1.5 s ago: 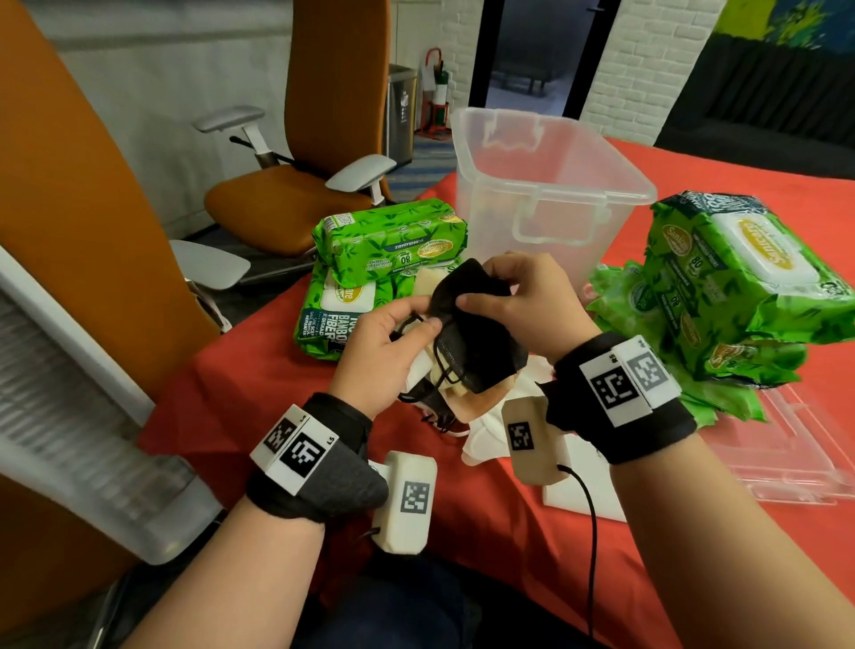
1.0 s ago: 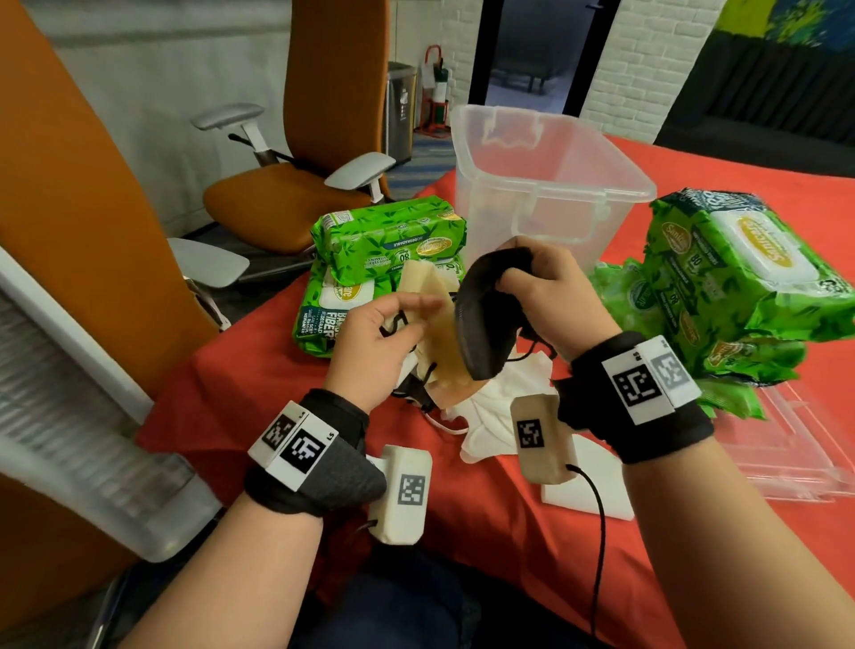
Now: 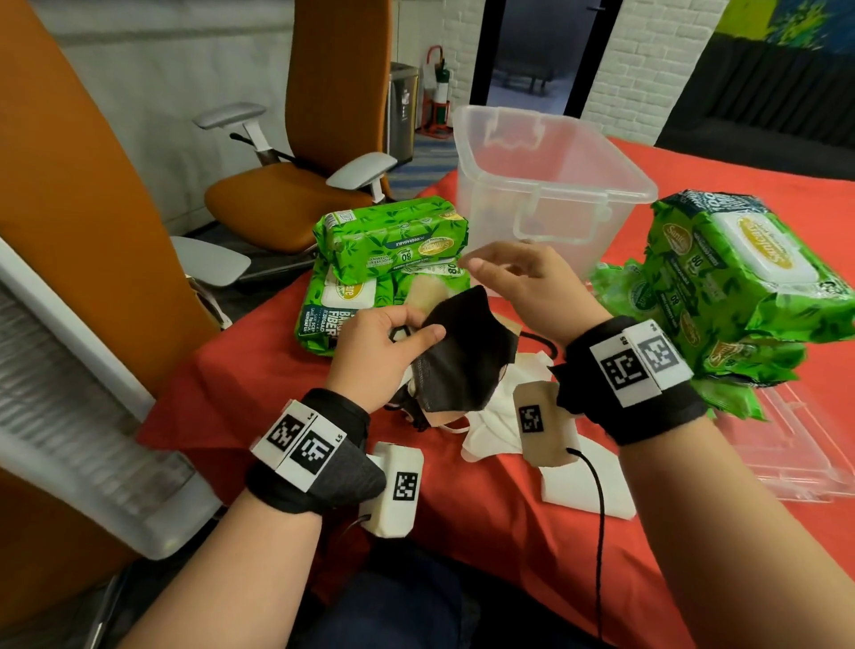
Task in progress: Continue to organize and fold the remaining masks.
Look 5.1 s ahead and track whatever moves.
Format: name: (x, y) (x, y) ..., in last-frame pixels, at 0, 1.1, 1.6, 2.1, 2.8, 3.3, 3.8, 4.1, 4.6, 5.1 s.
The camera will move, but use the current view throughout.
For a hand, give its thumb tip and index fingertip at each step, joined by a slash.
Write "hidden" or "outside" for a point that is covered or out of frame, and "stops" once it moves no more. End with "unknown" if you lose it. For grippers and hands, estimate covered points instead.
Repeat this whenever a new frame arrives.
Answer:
black face mask: (465, 351) (471, 358) (471, 361) (468, 365) (460, 353) (451, 345) (459, 358) (464, 356) (465, 371) (432, 337)
beige face mask: (425, 294) (480, 272) (476, 278) (471, 282) (447, 251) (430, 245) (449, 265) (477, 268) (478, 254) (481, 284)
left hand: (449, 323)/(437, 331) (456, 336)/(445, 340) (453, 341)/(449, 321) (453, 347)/(457, 334) (442, 332)/(445, 319) (426, 331)/(434, 312) (442, 330)/(447, 323) (446, 333)/(457, 326) (455, 341)/(457, 317) (407, 311)/(421, 304)
right hand: (457, 259)/(454, 269) (505, 231)/(511, 244) (478, 307)/(477, 255) (473, 264)/(478, 231) (465, 264)/(470, 231) (452, 281)/(451, 295) (468, 334)/(443, 312) (477, 317)/(459, 295) (467, 275)/(467, 291) (529, 283)/(492, 245)

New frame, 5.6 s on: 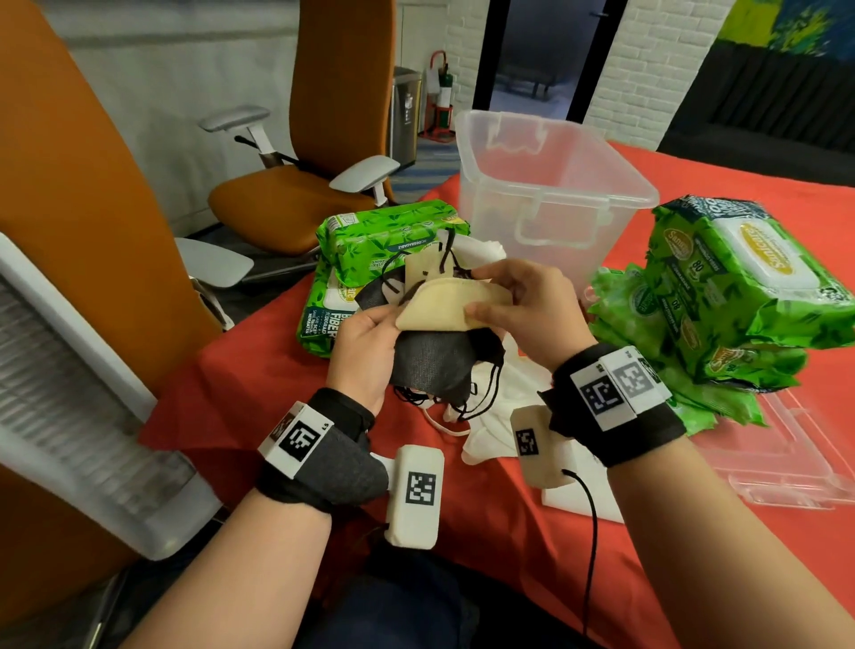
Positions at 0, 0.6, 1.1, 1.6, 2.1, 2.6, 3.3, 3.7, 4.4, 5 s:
black face mask: (438, 361) (434, 337) hidden hidden hidden hidden hidden hidden hidden hidden
beige face mask: (448, 304) (523, 270) (438, 345) (445, 350) (427, 355) (429, 351) (465, 386) (422, 384) hidden hidden
white face mask: hidden hidden hidden hidden (501, 374) (483, 255) (439, 332) (441, 318) (448, 347) (456, 352)
left hand: (413, 306)/(436, 305) (406, 312)/(419, 293) (413, 323)/(423, 303) (425, 330)/(427, 305) (403, 311)/(405, 303) (397, 316)/(417, 304) (436, 318)/(443, 317) (413, 306)/(421, 300) (443, 344)/(439, 308) (447, 335)/(448, 308)
right hand: (463, 308)/(467, 281) (507, 248)/(523, 255) (456, 306)/(450, 286) (464, 292)/(475, 281) (489, 406)/(484, 365) (486, 275)/(508, 285) (444, 295)/(460, 293) (474, 301)/(484, 225) (476, 303)/(451, 257) (450, 301)/(470, 294)

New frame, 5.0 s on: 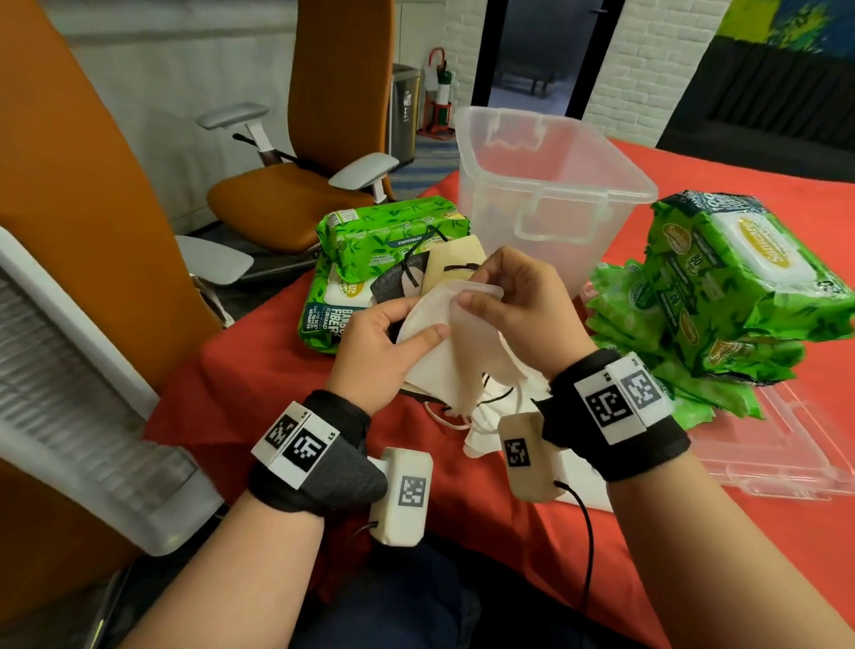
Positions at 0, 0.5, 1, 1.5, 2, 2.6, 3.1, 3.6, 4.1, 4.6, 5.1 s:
white face mask: (457, 345) (456, 348) (452, 350) (450, 346) (453, 354) (419, 334) (416, 348) (417, 340) hidden hidden hidden
beige face mask: (453, 261) (453, 261) (453, 261) (453, 261) (453, 261) (515, 301) (461, 318) (458, 306) (448, 357) stops
left hand: (448, 328)/(449, 302) (456, 333)/(451, 303) (449, 332)/(442, 282) (448, 328)/(439, 274) (441, 323)/(441, 304) (397, 301)/(387, 273) (415, 290)/(430, 289) (392, 275)/(425, 289) (428, 311)/(443, 308) (440, 328)/(441, 306) (432, 323)/(436, 296)
right hand: (451, 295)/(471, 288) (449, 306)/(465, 272) (441, 319)/(452, 285) (452, 312)/(450, 274) (471, 259)/(472, 249) (552, 251)/(544, 235) (485, 305)/(466, 296) (448, 299)/(466, 311) (447, 311)/(456, 294) (442, 304)/(470, 285) (449, 316)/(467, 313)

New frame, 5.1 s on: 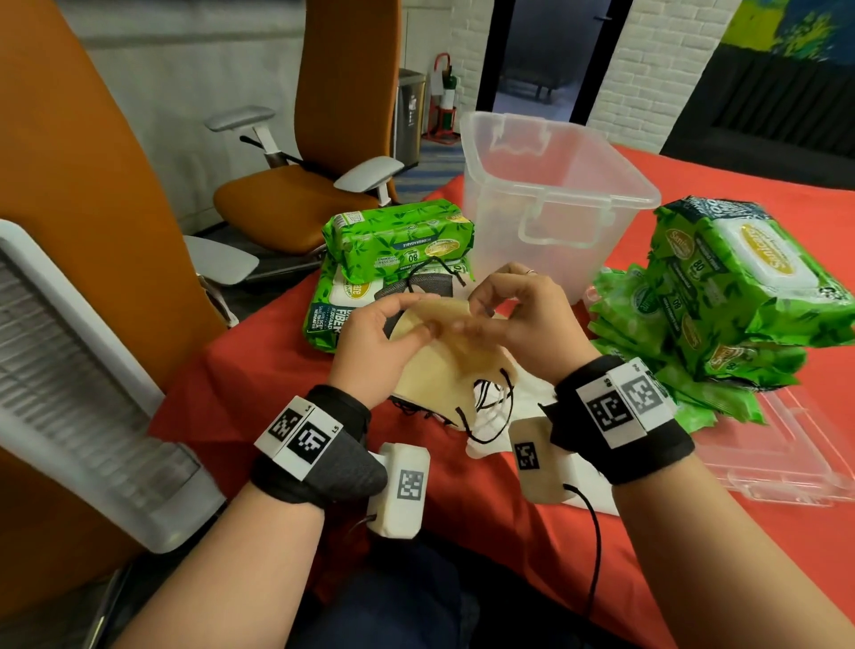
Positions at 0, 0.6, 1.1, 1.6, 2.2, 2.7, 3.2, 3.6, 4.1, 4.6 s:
beige face mask: (452, 359) (448, 355) (418, 349) (421, 379) (426, 391) (438, 389) (419, 390) hidden hidden hidden
pink face mask: hidden (477, 290) (522, 263) (450, 315) (464, 340) (438, 320) (458, 335) (461, 349) (451, 351) (462, 295)
left hand: (436, 324)/(440, 298) (428, 316)/(435, 309) (387, 314)/(409, 303) (421, 308)/(416, 303) (436, 318)/(438, 312) (424, 277)/(450, 301) (433, 307)/(453, 315) (454, 328)/(458, 311) (451, 324)/(447, 273) (440, 296)/(446, 284)
right hand: (452, 317)/(471, 315) (488, 288)/(498, 295) (579, 272)/(587, 179) (485, 331)/(462, 281) (463, 309)/(474, 292) (420, 359)/(440, 358) (479, 290)/(502, 295) (457, 304)/(479, 254) (452, 329)/(482, 317) (479, 277)/(475, 266)

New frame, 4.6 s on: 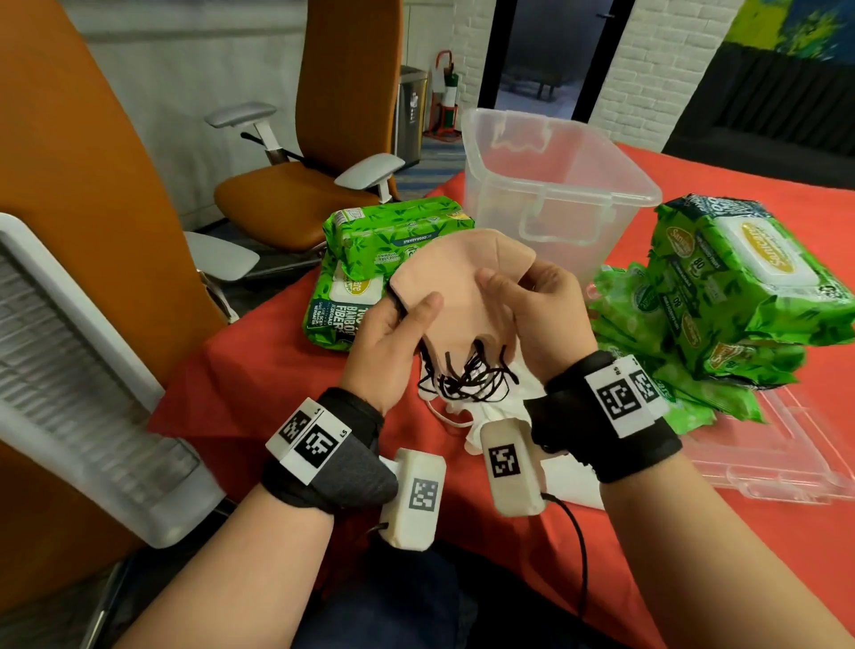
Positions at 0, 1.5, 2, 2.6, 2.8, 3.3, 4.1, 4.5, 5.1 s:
pink face mask: (462, 292) (431, 308) (439, 320) (427, 323) (420, 321) (422, 325) (453, 331) hidden hidden
white face mask: (572, 482) (572, 482) (572, 482) (592, 475) (595, 393) (521, 376) (539, 339) (490, 342) (491, 351)
bunch of white masks: (497, 408) (497, 408) (497, 408) (497, 408) (497, 408) (496, 403) (525, 374) (466, 400) (465, 406)
left hand: (440, 293)/(446, 280) (419, 309)/(420, 294) (420, 317)/(436, 299) (410, 326)/(428, 302) (402, 321)/(419, 297) (406, 325)/(421, 303) (476, 333)/(467, 313) (458, 327)/(463, 298) (447, 336)/(460, 277)
right hand: (479, 273)/(475, 262) (487, 327)/(501, 277) (525, 356)/(507, 354) (566, 448)/(552, 407) (584, 360)/(596, 339) (503, 430)/(515, 394) (527, 292)/(534, 314) (491, 298)/(485, 272) (474, 322)/(491, 305)

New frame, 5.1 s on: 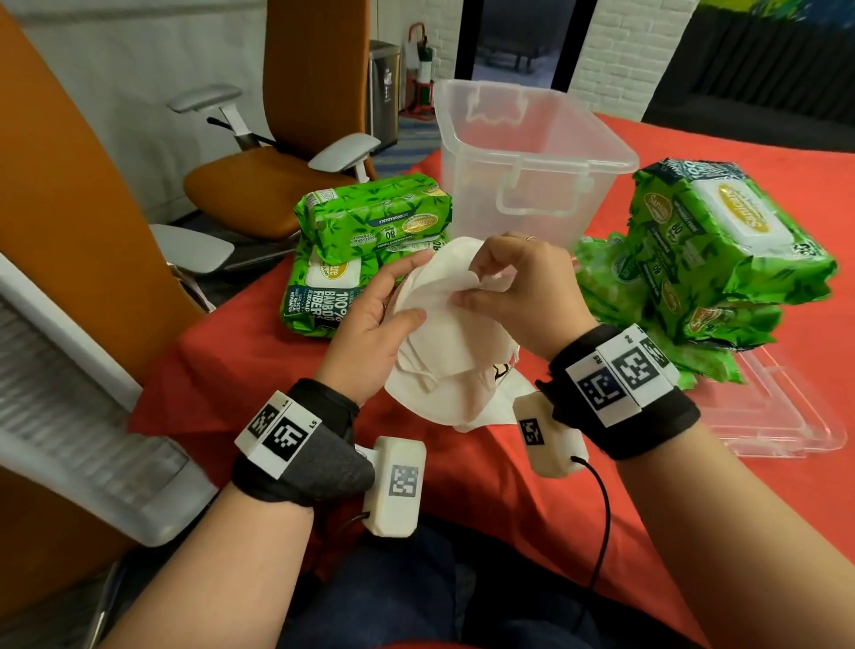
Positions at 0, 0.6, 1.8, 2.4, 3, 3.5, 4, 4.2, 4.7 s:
white face mask: (452, 318) (464, 309) (471, 332) (454, 294) (452, 302) (460, 332) (437, 316) (433, 316) (435, 324)
bunch of white masks: (438, 381) (423, 373) (413, 295) (419, 373) (422, 370) (415, 285) (417, 371) stops
left hand: (426, 315)/(435, 253) (406, 297)/(424, 280) (408, 318)/(418, 273) (431, 303)/(433, 281) (424, 325)/(418, 274) (408, 301)/(401, 247) (409, 307)/(408, 255) (404, 309)/(405, 263) (400, 300)/(413, 292)
right hand: (453, 299)/(469, 281) (478, 261)/(486, 265) (486, 283)/(488, 288) (476, 247)/(486, 236) (462, 257)/(490, 254) (459, 296)/(475, 291) (440, 278)/(455, 273) (448, 272)/(451, 260) (450, 279)/(457, 270)

